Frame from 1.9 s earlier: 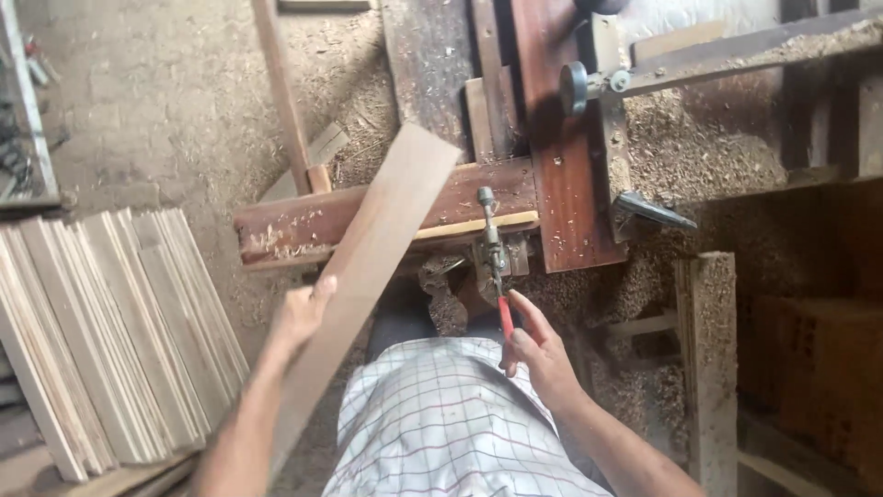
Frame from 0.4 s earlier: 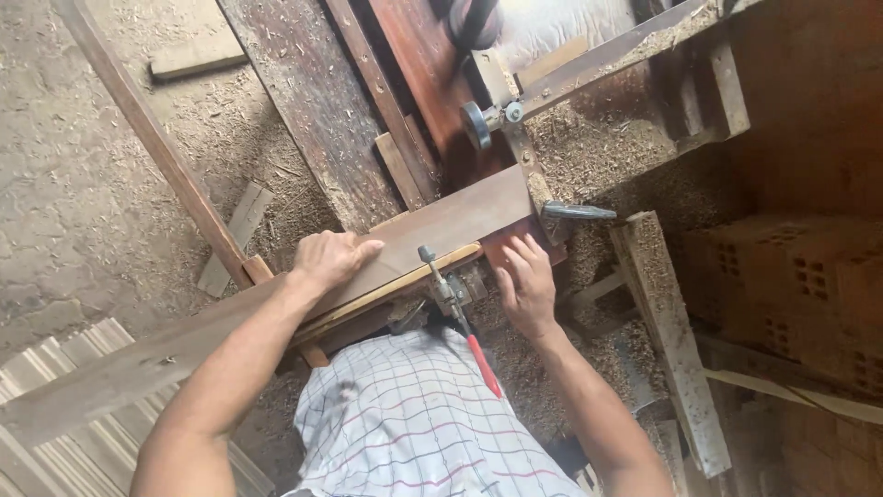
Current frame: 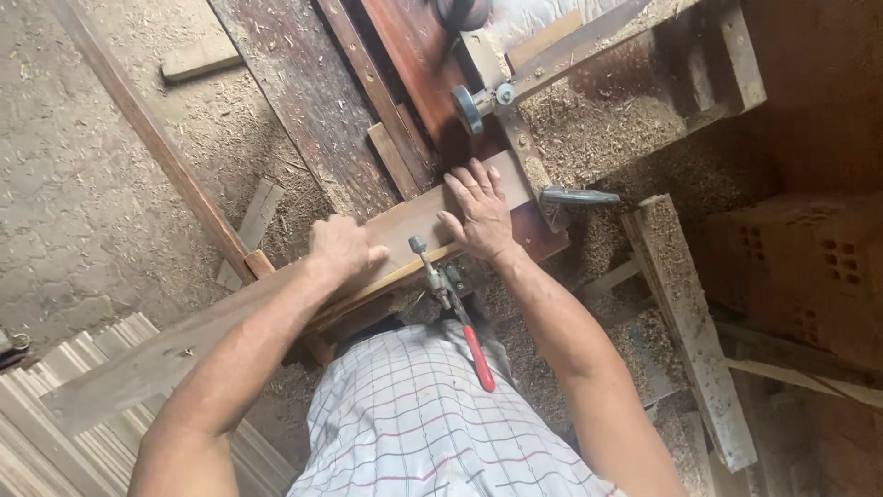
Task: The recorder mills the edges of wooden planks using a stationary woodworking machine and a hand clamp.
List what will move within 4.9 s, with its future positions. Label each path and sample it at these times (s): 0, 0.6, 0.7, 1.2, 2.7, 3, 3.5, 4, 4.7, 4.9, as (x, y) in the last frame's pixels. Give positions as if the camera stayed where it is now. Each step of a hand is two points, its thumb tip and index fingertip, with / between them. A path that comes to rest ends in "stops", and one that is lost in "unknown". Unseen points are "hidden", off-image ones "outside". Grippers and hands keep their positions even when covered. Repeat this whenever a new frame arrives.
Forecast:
long wooden plank with a knot: (287, 294) (298, 287) (298, 289) (308, 278) (265, 181) (257, 172) (252, 162) (249, 155) (247, 144) (249, 143)
red-handled toggle clamp: (446, 293) (446, 293) (444, 286) (452, 279) (403, 120) stops
reddish wooden sliding carriage: (366, 290) (366, 290) (366, 290) (366, 290) (308, 151) (303, 139) (302, 128) (304, 119) (307, 110) (309, 110)
left hand: (387, 258)/(349, 256) (404, 291)/(387, 254) (404, 289)/(386, 254) (404, 288)/(388, 249) (326, 219)/(307, 183) (323, 214)/(306, 176) (320, 207)/(303, 167) (318, 201)/(297, 167) (314, 192)/(295, 156) (312, 191)/(295, 153)
right hand: (441, 216)/(449, 177) (457, 280)/(471, 232) (454, 342)/(471, 278) (458, 339)/(471, 333) (402, 124)/(406, 75) (399, 118)/(402, 68) (397, 111)/(400, 60) (392, 103)/(397, 54) (390, 94)/(394, 46) (390, 94)/(394, 48)

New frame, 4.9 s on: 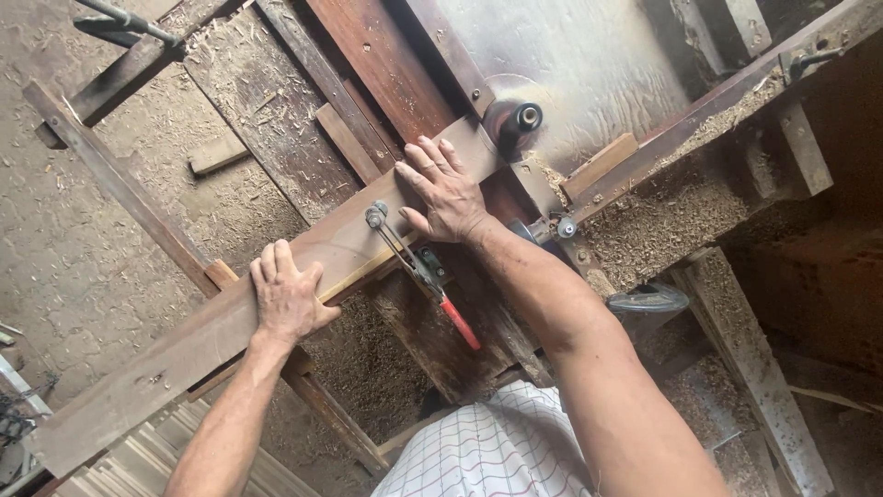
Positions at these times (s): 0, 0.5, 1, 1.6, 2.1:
long wooden plank with a knot: (269, 295) (266, 288) (266, 276) (212, 243) (196, 241)
red-handled toggle clamp: (425, 276) (425, 276) (425, 276) (393, 214) (381, 220)
reddish wooden sliding carriage: (326, 295) (322, 289) (319, 279) (295, 233) (275, 236)
left hand: (338, 311)/(314, 278) (333, 306)/(309, 272) (330, 292)/(307, 255) (330, 234)/(292, 188) (303, 219)/(253, 196)
right hand: (403, 212)/(401, 162) (399, 205)/(398, 155) (394, 193)/(391, 141) (414, 229)/(420, 209) (420, 234)/(414, 254)

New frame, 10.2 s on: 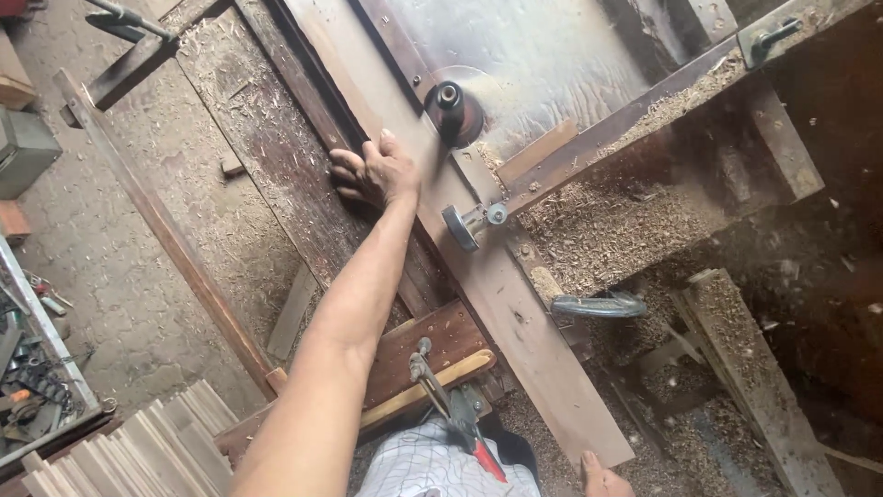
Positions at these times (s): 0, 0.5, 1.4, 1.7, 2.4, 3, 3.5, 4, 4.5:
long wooden plank with a knot: (441, 214) (426, 170) (398, 134) (391, 138) (378, 98) (367, 65) (359, 67) (361, 68) (352, 66)
left hand: (384, 133)/(378, 143) (343, 60)/(341, 74) (399, 147)/(367, 162) (400, 162)/(385, 179) (368, 100)/(356, 117) (365, 81)/(345, 107) (419, 144)/(399, 161) (404, 134)/(384, 151) (386, 107)/(370, 129)
right hand: (587, 454)/(583, 476) (557, 399)/(558, 437) (517, 354)/(513, 379) (511, 348)/(506, 375) (480, 290)/(478, 317) (465, 256)/(459, 273) (460, 251)/(447, 266) (437, 250)/(446, 233) (432, 207)/(420, 241)

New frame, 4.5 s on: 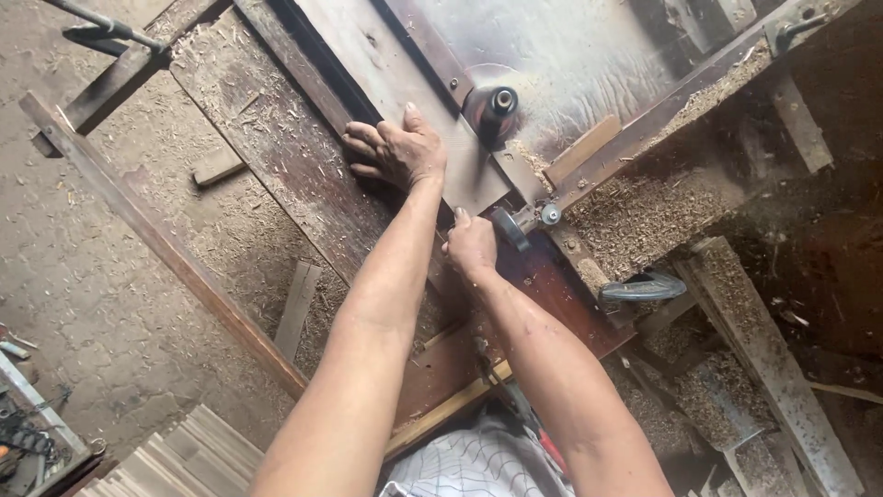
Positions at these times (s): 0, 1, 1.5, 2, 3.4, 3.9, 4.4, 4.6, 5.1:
long wooden plank with a knot: (373, 62) outside outside hidden hidden hidden hidden hidden hidden
red-handled toggle clamp: (508, 393) (508, 393) hidden hidden (483, 329) stops
reddish wooden sliding carriage: (421, 387) (421, 387) (421, 387) (394, 424) (417, 360) (414, 282) stops
small stack of pale wooden planks: (773, 362) (773, 362) (773, 362) (773, 362) (773, 362) (805, 297) (768, 321) (770, 308) (747, 304)
left hand: (411, 105)/(387, 129) (376, 108)/(337, 109) (308, 20)/(309, 27) (402, 294)/(385, 293) (390, 302)/(368, 318) unknown
right hand: (461, 208)/(451, 244) (417, 296)/(418, 295) unknown

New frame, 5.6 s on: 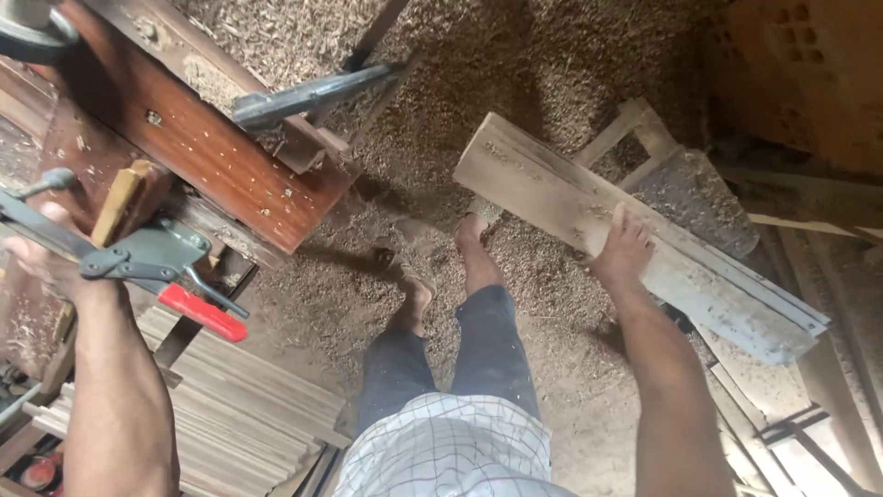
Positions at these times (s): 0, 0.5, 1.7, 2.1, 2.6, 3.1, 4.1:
red-handled toggle clamp: (145, 262) (145, 262) (145, 262) (145, 262) (219, 333) (30, 114) (4, 99)
reddish wooden sliding carriage: (62, 242) (62, 242) (62, 242) (62, 242) (106, 352) outside outside
small stack of pale wooden planks: (637, 242) hidden (592, 291) stops
long pale wooden plank: hidden (607, 300) outside outside (225, 422) (150, 420) (135, 418)
left hand: (60, 223)/(46, 233) (77, 232)/(105, 250) outside (246, 496)/(259, 477) (229, 487)/(252, 496) (165, 482)/(201, 471) (117, 485)/(154, 486)
right hand: (585, 266)/(622, 207) (621, 288)/(623, 272) outside outside (266, 377)/(261, 334) (99, 192)/(70, 138) (94, 238)/(74, 177)

